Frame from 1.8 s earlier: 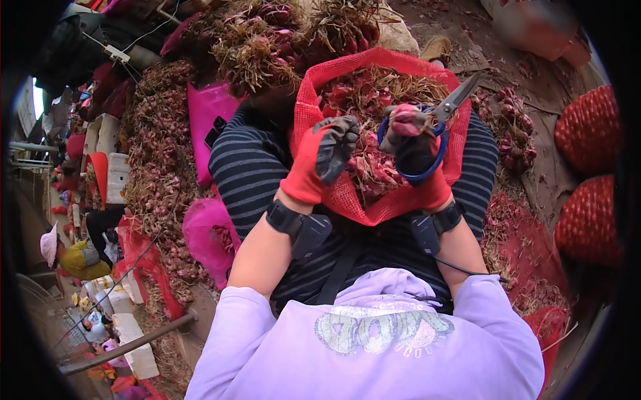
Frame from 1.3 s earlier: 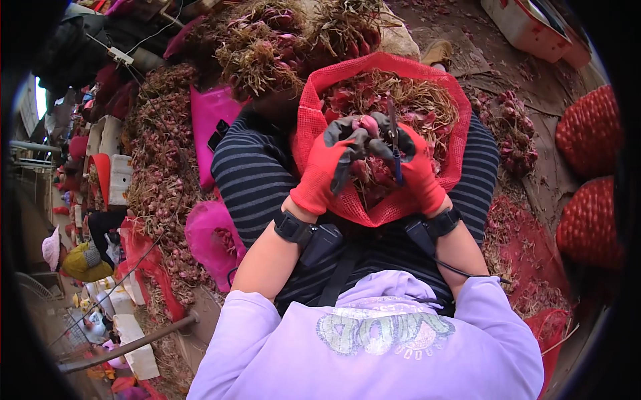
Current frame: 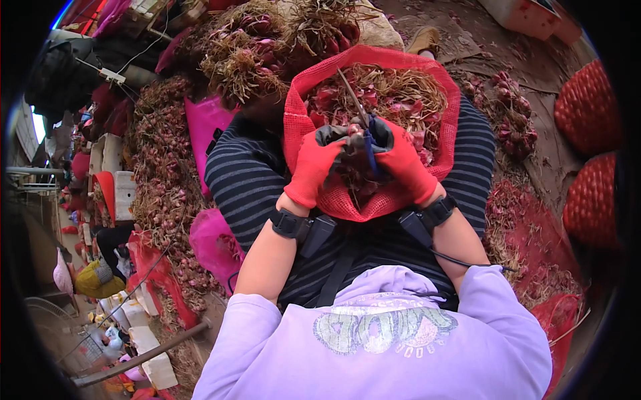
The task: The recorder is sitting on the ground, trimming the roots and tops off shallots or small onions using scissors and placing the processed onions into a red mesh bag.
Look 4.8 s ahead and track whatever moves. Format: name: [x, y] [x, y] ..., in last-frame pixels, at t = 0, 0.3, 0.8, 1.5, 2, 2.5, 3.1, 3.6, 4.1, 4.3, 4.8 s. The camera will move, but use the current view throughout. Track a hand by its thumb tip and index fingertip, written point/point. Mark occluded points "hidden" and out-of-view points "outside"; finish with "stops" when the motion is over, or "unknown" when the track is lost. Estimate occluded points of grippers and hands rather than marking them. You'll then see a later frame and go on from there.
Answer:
blue-handled scissors: [366, 124] [375, 119] [367, 136] [413, 105] [394, 103] [415, 98] [388, 110] [392, 110] [374, 87] [343, 29] [340, 3]
small pink shallot: [355, 130] [361, 125] [354, 148] [384, 120] [358, 130] [327, 134] hidden hidden hidden hidden hidden
left hand: [344, 137]/[349, 133] [355, 151]/[360, 143] [352, 169]/[357, 163] [357, 143]/[354, 116] [337, 131]/[349, 125] [300, 129]/[326, 129] [192, 178]/[197, 174] [331, 69]/[319, 72] [312, 58]/[290, 34] [307, 42]/[291, 31] [283, 32]/[288, 29]
right hand: [358, 141]/[358, 131] [361, 139]/[362, 129] [360, 147]/[363, 138] [396, 116]/[384, 111] [379, 124]/[368, 109] [401, 112]/[385, 111] [382, 125]/[381, 118] [384, 129]/[386, 123] [368, 105]/[364, 97] [326, 47]/[326, 44] [328, 11]/[336, 8]

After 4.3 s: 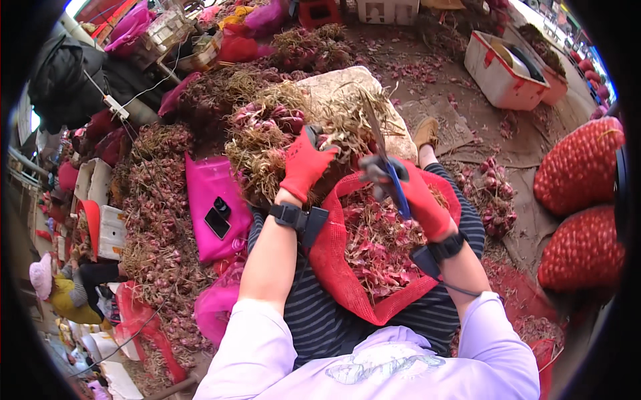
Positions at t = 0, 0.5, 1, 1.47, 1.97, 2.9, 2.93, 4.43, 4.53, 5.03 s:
blue-handled scissors: [387, 160] [372, 106] [378, 170] [361, 158] [359, 153] [347, 192] [345, 191] [409, 233] [402, 238] [402, 238]
pink double-bulb shallot: hidden hidden [326, 140] [319, 140] [299, 133] [296, 164] [297, 165] [363, 203] [364, 203] [372, 212]
left hand: [338, 147]/[323, 130] [317, 130]/[321, 127] [320, 133]/[321, 134] [309, 137]/[319, 133] [296, 129]/[305, 131] [295, 169]/[298, 156] [295, 169]/[298, 157] [352, 196]/[365, 197] [353, 198]/[363, 196] [373, 209]/[378, 205]
right hand: [371, 179]/[368, 170] [361, 114]/[366, 108] [385, 166]/[376, 195] [360, 161]/[364, 186] [354, 157]/[365, 176] [350, 196]/[351, 223] [348, 196]/[350, 222] [396, 248]/[402, 245] [394, 257]/[405, 250] [399, 250]/[411, 237]

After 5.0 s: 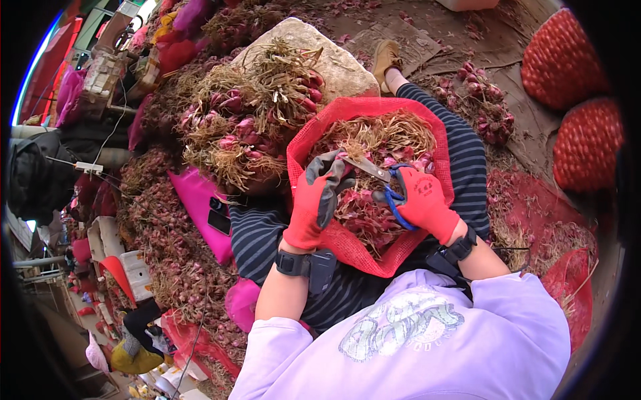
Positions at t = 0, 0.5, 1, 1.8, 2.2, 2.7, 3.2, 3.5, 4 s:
blue-handled scissors: [386, 177] [394, 183] [388, 185] [392, 185] [392, 182] [401, 181] [403, 174] [397, 184] [421, 150]
pink double-bulb shallot: [339, 162] [340, 159] [347, 162] [340, 173] [343, 176] [344, 169] [344, 168] [347, 160] [385, 193]
left hand: [337, 160]/[343, 152] [334, 161]/[334, 148] [347, 173]/[340, 147] [333, 166]/[343, 164] [330, 167]/[352, 171] [330, 160]/[350, 158] [331, 159]/[347, 163] [335, 155]/[349, 151] [341, 163]/[329, 147]
right hand: [387, 191]/[396, 172] [391, 205]/[395, 196] [390, 198]/[396, 192] [398, 203]/[407, 186] [395, 197]/[402, 183] [397, 206]/[405, 182] [408, 192]/[413, 176] [393, 200]/[392, 198] [409, 164]/[401, 162]

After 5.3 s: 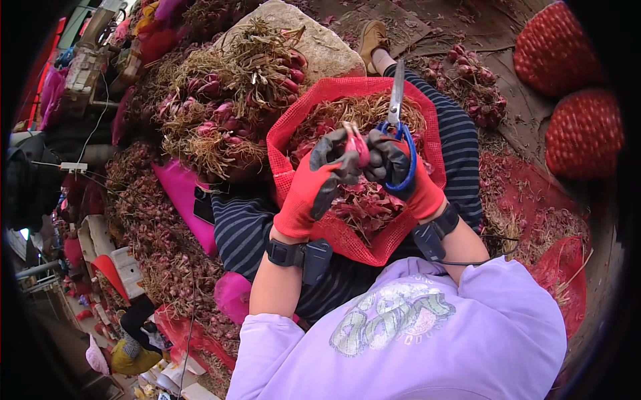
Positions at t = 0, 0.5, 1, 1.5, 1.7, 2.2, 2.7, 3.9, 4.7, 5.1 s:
blue-handled scissors: [394, 120] [386, 136] [383, 132] [393, 127] [395, 124] [395, 127] [390, 131] [391, 145] [387, 150] [396, 139]
pink double-bulb shallot: [358, 149] [356, 151] [365, 149] [359, 148] [369, 147] [378, 153] [374, 154] [379, 175] [391, 182] [383, 171]
left hand: [348, 157]/[351, 138] [341, 153]/[343, 144] [350, 155]/[355, 143] [341, 142]/[347, 128] [299, 129]/[310, 117] [308, 131]/[315, 125] [356, 167]/[358, 154] [326, 143]/[328, 127] [368, 182]/[373, 164] [352, 154]/[356, 142]
right hand: [384, 147]/[367, 143] [367, 159]/[363, 153] [386, 142]/[364, 164] [373, 158]/[368, 154] [385, 146]/[379, 149] [394, 144]/[366, 154] [383, 158]/[374, 162] [386, 172]/[365, 170] [402, 173]/[394, 187] [386, 159]/[374, 162]

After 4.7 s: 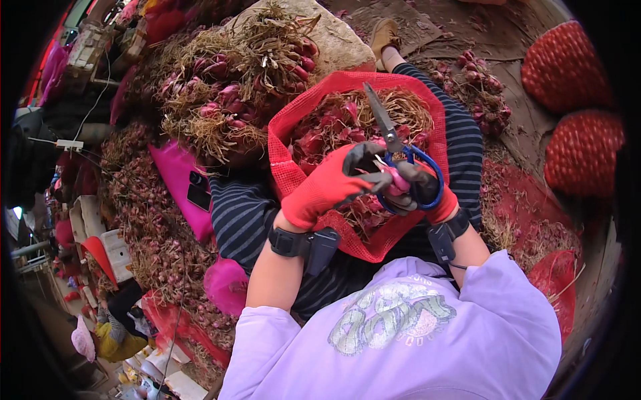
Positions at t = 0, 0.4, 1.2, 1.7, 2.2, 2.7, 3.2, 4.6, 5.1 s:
blue-handled scissors: [395, 146] [404, 136] [402, 137] [413, 133] [382, 161] [394, 170] [397, 164] [385, 137] [318, 45]
pink double-bulb shallot: [396, 179] [388, 167] [395, 147] [383, 154] [367, 163] [269, 248] hidden hidden hidden
left hand: [373, 177]/[379, 160] [357, 147]/[362, 135] [347, 126]/[362, 133] [361, 154]/[370, 151] [359, 180]/[373, 162] [248, 258]/[273, 224] [231, 291]/[231, 283] [281, 93]/[255, 77] [251, 69]/[228, 59]
right hand: [409, 170]/[398, 184] [393, 155]/[379, 157] [407, 143]/[382, 152] [403, 156]/[386, 153] [373, 184]/[376, 154] [384, 191]/[374, 166] [386, 175]/[382, 150] [382, 164]/[393, 142] [315, 65]/[307, 59]

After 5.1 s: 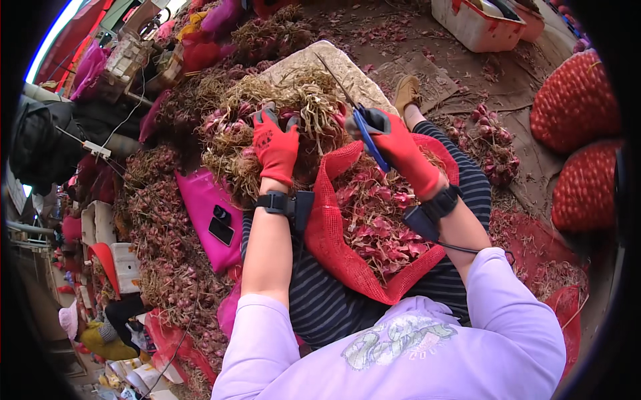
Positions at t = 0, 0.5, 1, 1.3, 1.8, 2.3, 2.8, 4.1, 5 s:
blue-handled scissors: [356, 110] [348, 81] [360, 10] [353, 76] [389, 140] [359, 130] [377, 140] [346, 143] [381, 168]
tied bunch of shallots with dry stalks: [314, 108] [317, 94] [332, 78] [342, 106] [341, 100] [342, 98] [340, 100] [336, 104] [330, 106]
left hand: [290, 121]/[270, 108] [332, 137]/[290, 118] [310, 99]/[314, 82] [267, 108]/[275, 104] [322, 130]/[305, 119] [299, 128]/[300, 131] [300, 120]/[299, 113] [290, 124]/[290, 117] [280, 161]/[274, 125]
right hand: [352, 129]/[345, 121] [343, 93]/[338, 95] [357, 39]/[336, 42] [345, 83]/[338, 89] [391, 143]/[377, 150] [354, 135]/[356, 152] [375, 145]/[370, 155] [351, 154]/[346, 156] [384, 183]/[385, 191]

